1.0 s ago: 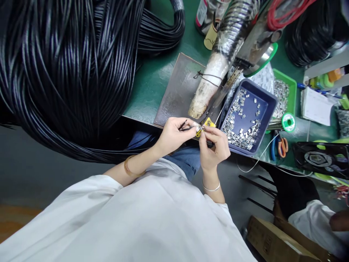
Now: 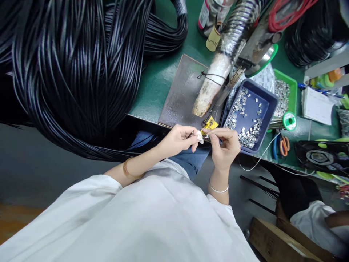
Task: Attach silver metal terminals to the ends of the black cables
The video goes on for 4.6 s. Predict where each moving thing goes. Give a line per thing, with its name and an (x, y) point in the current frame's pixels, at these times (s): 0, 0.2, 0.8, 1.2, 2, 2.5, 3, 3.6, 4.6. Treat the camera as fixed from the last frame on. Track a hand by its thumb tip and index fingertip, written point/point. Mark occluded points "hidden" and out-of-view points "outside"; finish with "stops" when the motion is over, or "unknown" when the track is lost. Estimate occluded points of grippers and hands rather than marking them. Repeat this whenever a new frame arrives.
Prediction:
black cable: (190, 135) (188, 133) (188, 134) (188, 134) (190, 126) (190, 128) (191, 174) hidden hidden
silver metal terminal: (206, 136) (207, 134) (204, 132) (203, 130) (204, 125) (203, 128) (208, 170) hidden hidden
black cable: hidden hidden hidden hidden hidden hidden (185, 142) (182, 126) (192, 133)
left hand: (206, 138)/(199, 145) (205, 135)/(200, 142) (200, 134)/(201, 137) (200, 134)/(198, 136) (201, 125)/(201, 130) (200, 128)/(200, 132) (200, 144)/(198, 147) (182, 123)/(196, 125) (207, 137)/(204, 137)
right hand: (210, 134)/(212, 136) (217, 136)/(219, 135) (229, 138)/(233, 132) (207, 133)/(207, 133) (205, 133)/(206, 132) (202, 136)/(205, 137) (257, 136)/(265, 135) (245, 119)/(247, 122) (211, 133)/(209, 133)

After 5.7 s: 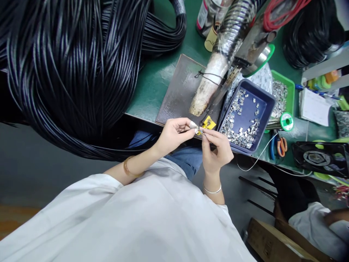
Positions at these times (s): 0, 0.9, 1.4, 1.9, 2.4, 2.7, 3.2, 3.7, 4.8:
black cable: (187, 128) (188, 126) (188, 124) (188, 124) (188, 125) (189, 123) (188, 126) (187, 127) (185, 136)
left hand: (204, 133)/(198, 131) (202, 128)/(200, 128) (201, 126)/(202, 127) (199, 128)/(200, 129) (200, 128)/(200, 128) (203, 126)/(202, 127) (200, 127)/(201, 128) (198, 129)/(199, 132) (194, 134)/(199, 133)
right hand: (204, 138)/(204, 136) (202, 133)/(203, 133) (202, 130)/(203, 129) (202, 131)/(203, 129) (212, 134)/(214, 132) (203, 131)/(204, 130) (203, 131)/(203, 131) (204, 133)/(205, 131) (222, 135)/(226, 128)

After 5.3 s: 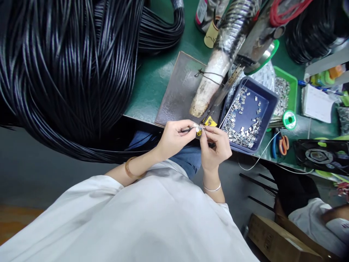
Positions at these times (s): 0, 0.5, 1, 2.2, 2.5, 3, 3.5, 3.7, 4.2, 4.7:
bunch of black cables: hidden hidden hidden hidden hidden (35, 135) (72, 147) (90, 148) (127, 127) (128, 125)

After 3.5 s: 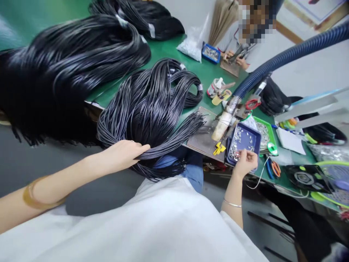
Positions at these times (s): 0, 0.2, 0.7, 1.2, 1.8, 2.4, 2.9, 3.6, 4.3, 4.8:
bunch of black cables: (153, 151) (160, 153) (173, 144) (171, 143) (176, 141) (181, 139) stops
black cable: hidden hidden hidden hidden hidden (189, 122) (213, 152) (212, 153) (212, 151) (211, 153)
silver metal terminal: hidden hidden hidden hidden hidden hidden (229, 150) (220, 152) stops
left hand: (138, 155)/(148, 151) (161, 160)/(164, 141) (182, 140)/(177, 136) (179, 143)/(173, 137) unknown
right hand: (246, 148)/(245, 152) (251, 148)/(250, 152) (251, 159)/(253, 155) (239, 157)/(241, 160) (249, 152)/(249, 155) (244, 150)/(245, 152) (231, 152)/(230, 153) (223, 153)/(222, 155) stops

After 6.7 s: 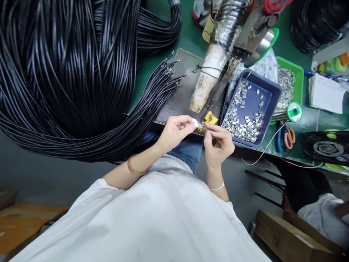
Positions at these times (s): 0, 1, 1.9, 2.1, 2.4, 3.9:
right hand: (207, 133)/(208, 134) (204, 130)/(204, 131) (203, 131)/(204, 132) (203, 132)/(203, 133) (207, 130)/(208, 130) (204, 128)/(204, 126)

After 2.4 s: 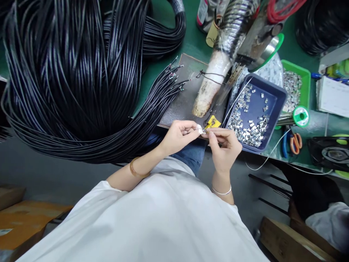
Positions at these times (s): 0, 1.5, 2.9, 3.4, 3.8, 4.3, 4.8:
bunch of black cables: (147, 119) (147, 119) (147, 119) (147, 119) (147, 119) (150, 112) (147, 114)
black cable: (189, 130) (192, 126) (191, 127) (191, 127) (193, 149) hidden hidden
silver metal terminal: (205, 132) (207, 126) (206, 127) (206, 128) (205, 151) hidden hidden
left hand: (205, 134)/(203, 136) (208, 128)/(206, 129) (206, 128)/(204, 130) (207, 128)/(202, 132) (201, 152)/(199, 156) (163, 111)/(153, 89) (157, 102)/(154, 86)
right hand: (210, 134)/(211, 134) (207, 132)/(207, 130) (206, 135)/(207, 133) (207, 136)/(208, 137) (220, 138)/(226, 139) (254, 152)/(259, 153) (251, 124)/(253, 127)

